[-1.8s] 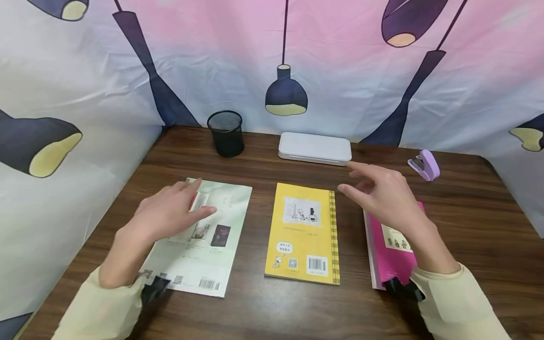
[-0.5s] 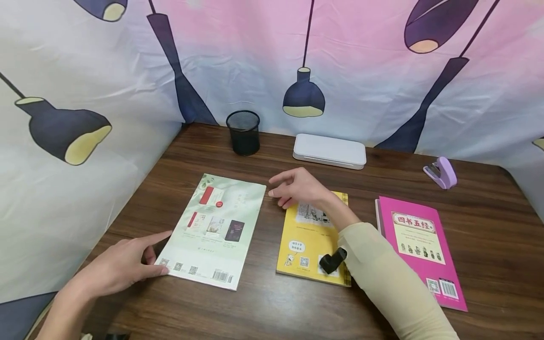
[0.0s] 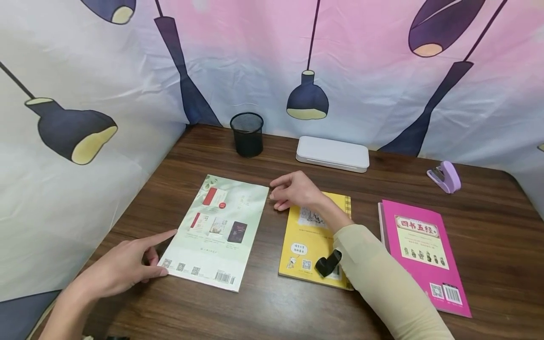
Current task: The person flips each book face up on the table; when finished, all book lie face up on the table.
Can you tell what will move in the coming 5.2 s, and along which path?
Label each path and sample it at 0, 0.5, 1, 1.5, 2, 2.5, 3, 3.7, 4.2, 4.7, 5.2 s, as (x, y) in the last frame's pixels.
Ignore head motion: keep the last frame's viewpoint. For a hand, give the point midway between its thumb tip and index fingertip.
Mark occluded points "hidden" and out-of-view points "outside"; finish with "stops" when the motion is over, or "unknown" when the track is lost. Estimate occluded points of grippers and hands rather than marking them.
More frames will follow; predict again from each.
white and pale green magazine: (218, 229) (218, 229) (218, 230) (220, 229) (220, 232) (220, 233) (218, 232) (215, 227) (213, 221) (212, 214) (215, 206)
left hand: (164, 251) (164, 252) (167, 252) (167, 252) (166, 253) (166, 254) (167, 255) (169, 258) (172, 259) (166, 258) (155, 257)
right hand: (263, 192) (261, 193) (262, 192) (263, 191) (262, 187) (260, 187) (259, 187) (258, 183) (259, 179) (259, 177) (262, 167)

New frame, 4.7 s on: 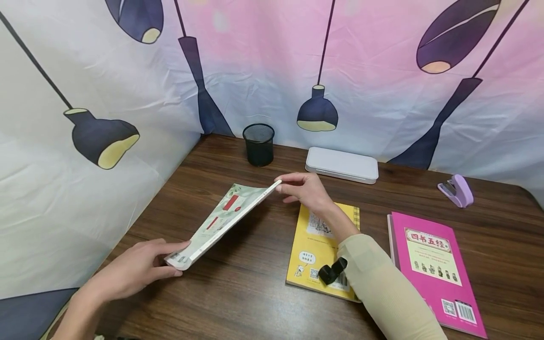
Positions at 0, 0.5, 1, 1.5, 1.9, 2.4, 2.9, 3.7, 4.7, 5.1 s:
white and pale green magazine: (224, 219) (227, 211) (226, 203) (227, 198) (227, 196) (227, 194) (227, 195) (233, 212) (231, 229) (229, 232)
left hand: (179, 259) (169, 258) (169, 248) (163, 225) (158, 219) (159, 219) (158, 219) (167, 237) (172, 258) (171, 261)
right hand: (270, 184) (273, 175) (276, 163) (279, 158) (283, 157) (283, 152) (282, 156) (274, 173) (262, 193) (261, 196)

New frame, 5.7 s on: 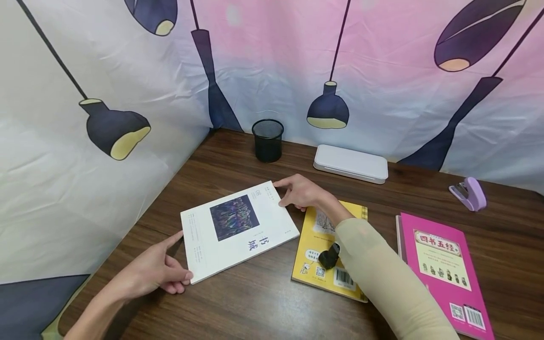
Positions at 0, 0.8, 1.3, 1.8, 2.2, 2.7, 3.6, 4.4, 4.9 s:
left hand: (178, 254) (174, 224) (176, 219) (177, 218) (177, 218) (177, 218) (172, 231) (169, 253) (186, 245)
right hand: (268, 195) (279, 191) (287, 210) (287, 222) (288, 226) (286, 234) (285, 225) (284, 214) (285, 206)

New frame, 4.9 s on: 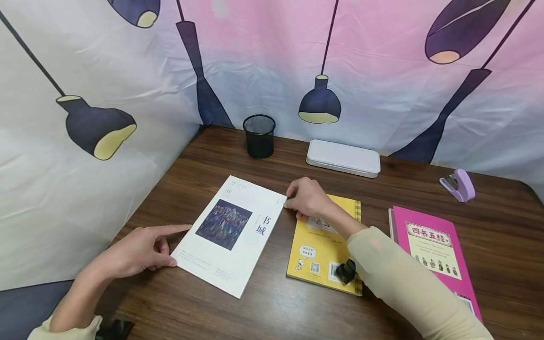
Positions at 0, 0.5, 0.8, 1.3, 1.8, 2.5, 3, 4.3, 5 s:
white and pale green magazine: (232, 232) (236, 224) (236, 220) (236, 216) stops
left hand: (177, 247) (185, 242) (186, 237) (186, 234) (185, 232) (185, 233) (184, 232) (218, 229) (260, 233)
right hand: (279, 204) (276, 196) (274, 195) (272, 192) (271, 190) (271, 190) (271, 190) (300, 181) (341, 187)

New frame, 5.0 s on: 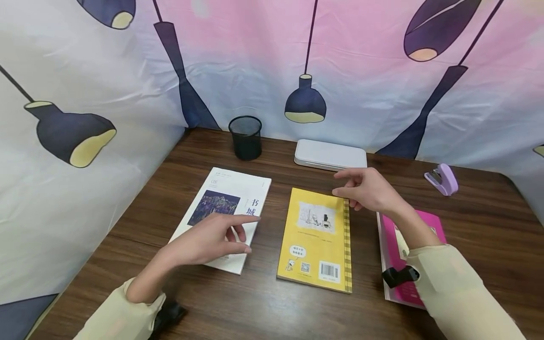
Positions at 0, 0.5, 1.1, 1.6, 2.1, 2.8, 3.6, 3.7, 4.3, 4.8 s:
left hand: (248, 236) (271, 249) (277, 253) (278, 254) (280, 251) (279, 251) (278, 252) (278, 253) (276, 255) (277, 262)
right hand: (328, 186) (341, 198) (341, 203) (341, 204) (341, 205) (344, 204) (346, 199) (346, 199) (348, 203) (349, 203)

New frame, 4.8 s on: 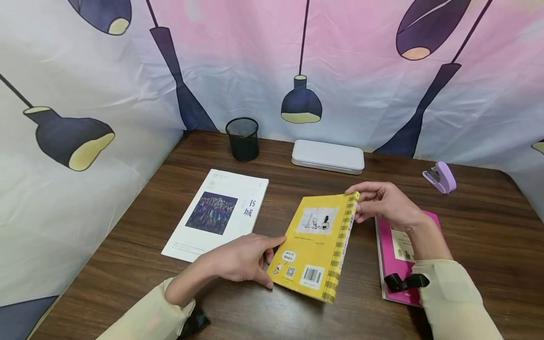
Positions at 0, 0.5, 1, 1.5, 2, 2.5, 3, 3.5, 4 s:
yellow book: (314, 243) (312, 236) (315, 227) (317, 219) (316, 207) (313, 205) (306, 203) (299, 211) (296, 219)
left hand: (274, 262) (276, 263) (276, 259) (269, 256) (260, 213) (257, 211) (252, 209) (246, 219) (244, 229)
right hand: (345, 202) (346, 198) (349, 195) (356, 184) (360, 180) (358, 178) (348, 180) (337, 192) (330, 200)

